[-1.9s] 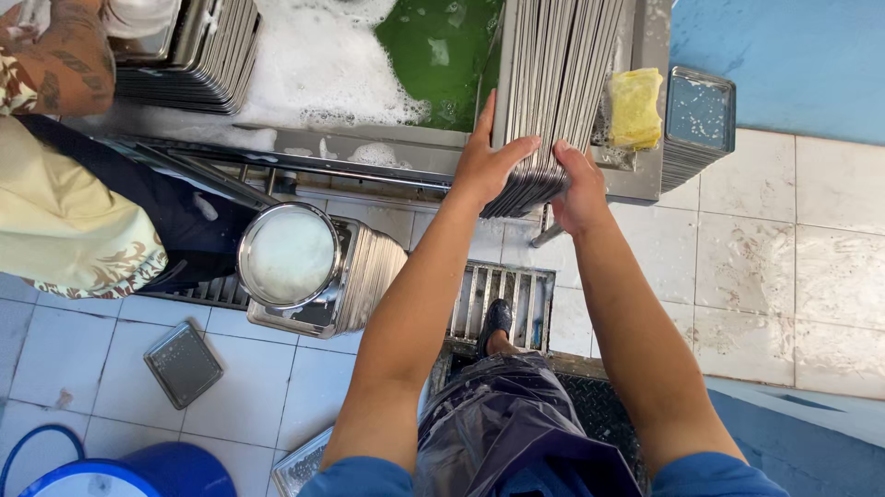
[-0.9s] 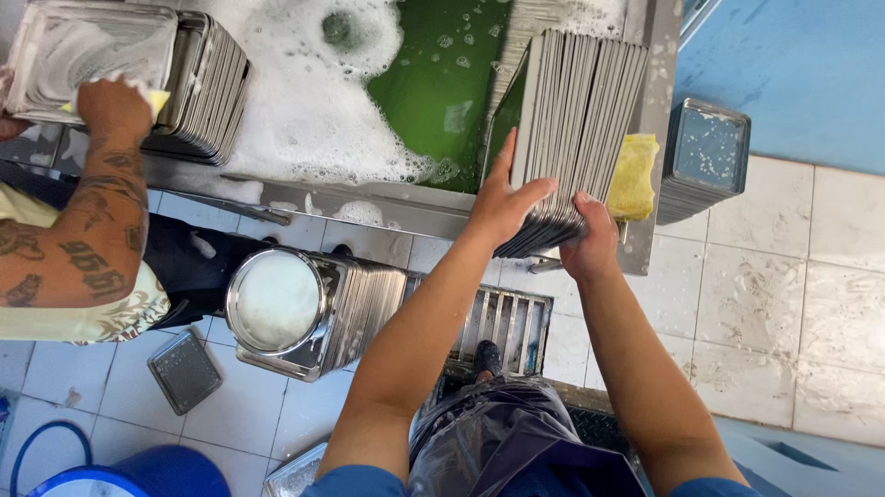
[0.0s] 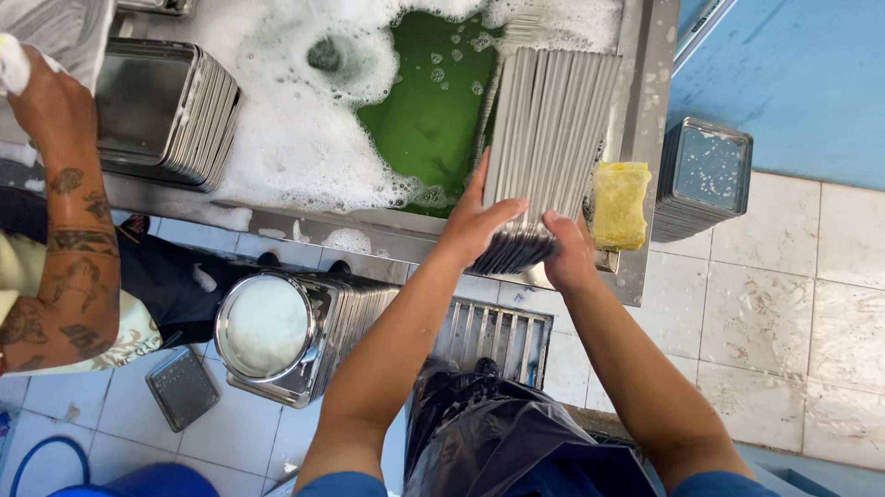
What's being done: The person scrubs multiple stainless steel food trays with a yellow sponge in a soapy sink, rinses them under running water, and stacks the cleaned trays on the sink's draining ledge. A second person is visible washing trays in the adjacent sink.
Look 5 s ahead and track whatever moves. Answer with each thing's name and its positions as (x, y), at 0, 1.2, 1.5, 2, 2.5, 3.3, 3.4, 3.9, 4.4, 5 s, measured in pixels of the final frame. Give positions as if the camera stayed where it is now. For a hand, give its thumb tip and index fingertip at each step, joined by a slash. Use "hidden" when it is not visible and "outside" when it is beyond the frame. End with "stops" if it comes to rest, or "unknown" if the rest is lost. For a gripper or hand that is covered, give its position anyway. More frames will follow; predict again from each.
stack of steel trays: (549, 152) (554, 163) (544, 166) (532, 187) (625, 214) stops
yellow sponge: (619, 204) (697, 215) (644, 224) (639, 241) (419, 302) (335, 331) (355, 293) (689, 165) (694, 140) outside
stainless steel tray: hidden (586, 166) (573, 170) (548, 197) (501, 256) (501, 256) (501, 256) (646, 219) (708, 193) outside
left hand: (516, 204)/(492, 151) (465, 203)/(452, 155) (454, 200)/(448, 149) (439, 228)/(428, 173) (376, 282)/(371, 259) (337, 339)/(331, 324) (353, 301)/(343, 282) (580, 170)/(563, 117) (608, 122)/(609, 104) (660, 150)/(670, 140)
right hand: (553, 215)/(540, 199) (695, 229)/(707, 195) (645, 241)/(661, 200) (644, 257)/(660, 211) (440, 331)/(431, 282) (348, 358)/(323, 349) (377, 329)/(347, 316) (646, 196)/(680, 157) (622, 177)/(677, 135) outside

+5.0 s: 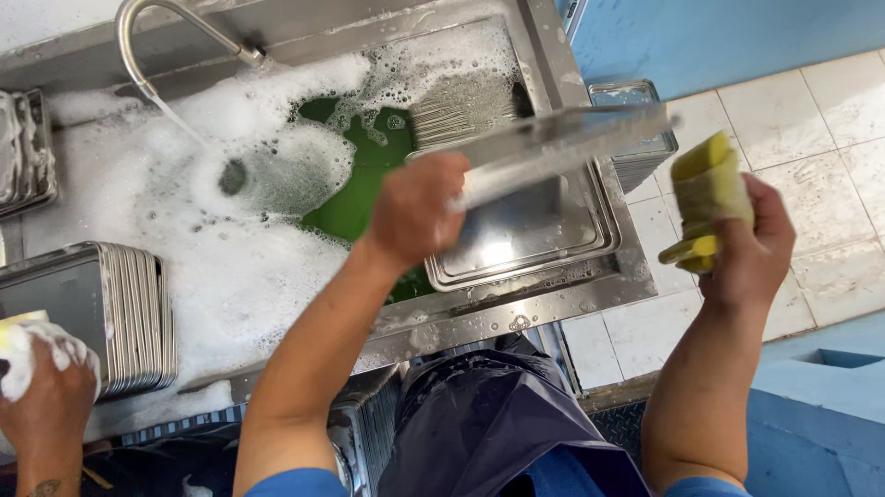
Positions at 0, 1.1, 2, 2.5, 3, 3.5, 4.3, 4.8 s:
yellow sponge: (707, 200) (464, 253) (455, 217) (553, 179) (461, 228) (453, 256) (539, 214) (486, 181)
stainless steel tray: (546, 149) (560, 192) (400, 106) stops
stainless steel tray: (526, 225) (526, 225) (505, 225) (500, 218) (505, 217) (507, 220) (515, 214) (521, 215)
left hand: (453, 198)/(450, 191) (480, 172)/(453, 159) (458, 169)/(451, 161) (374, 155)/(340, 153) (453, 171)/(442, 155) (433, 165)/(431, 153) (508, 270)/(502, 254) (460, 165)/(450, 152)
right hand: (714, 211)/(719, 181) (478, 294)/(455, 265) (423, 272)/(433, 222) (518, 219)/(542, 173) (438, 287)/(451, 226) (462, 300)/(446, 273) (532, 254)/(522, 216) (470, 217)/(462, 188)

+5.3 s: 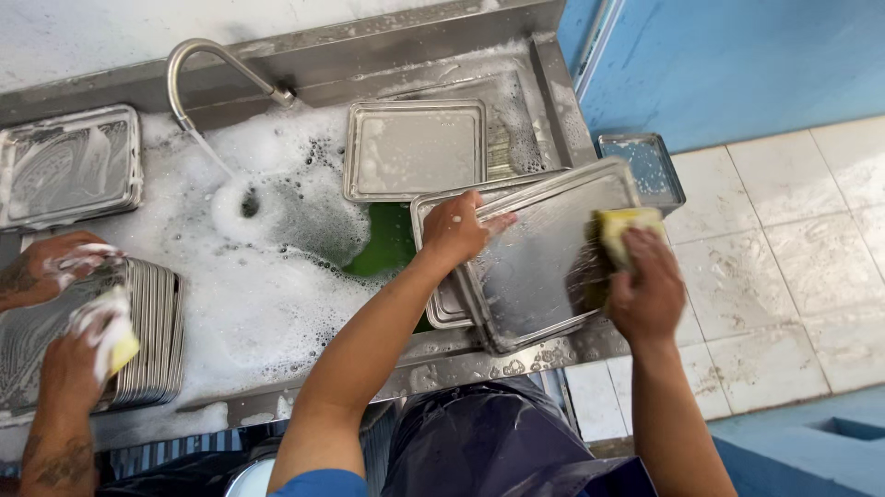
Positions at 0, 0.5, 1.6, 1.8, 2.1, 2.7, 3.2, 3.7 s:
yellow sponge: (628, 236) (535, 246) (473, 253) (558, 260) (589, 256) (601, 255) (572, 242) (550, 187)
stainless steel tray: (550, 255) (464, 134) (475, 143) stops
stainless steel tray: (491, 251) (491, 251) (527, 260) (513, 258) (521, 250) (528, 235) (539, 258) (534, 265)
left hand: (518, 218)/(480, 205) (419, 176)/(415, 162) (468, 214)/(466, 192) (442, 250)/(413, 219) (445, 255)/(415, 233) (459, 217)/(466, 212) (465, 322)/(498, 279) (479, 218)/(457, 224)
right hand: (627, 266)/(624, 232) (545, 273)/(537, 245) (463, 297)/(459, 257) (554, 290)/(537, 261) (595, 265)/(589, 237) (617, 260)/(611, 227) (573, 274)/(571, 233) (538, 219)/(529, 183)

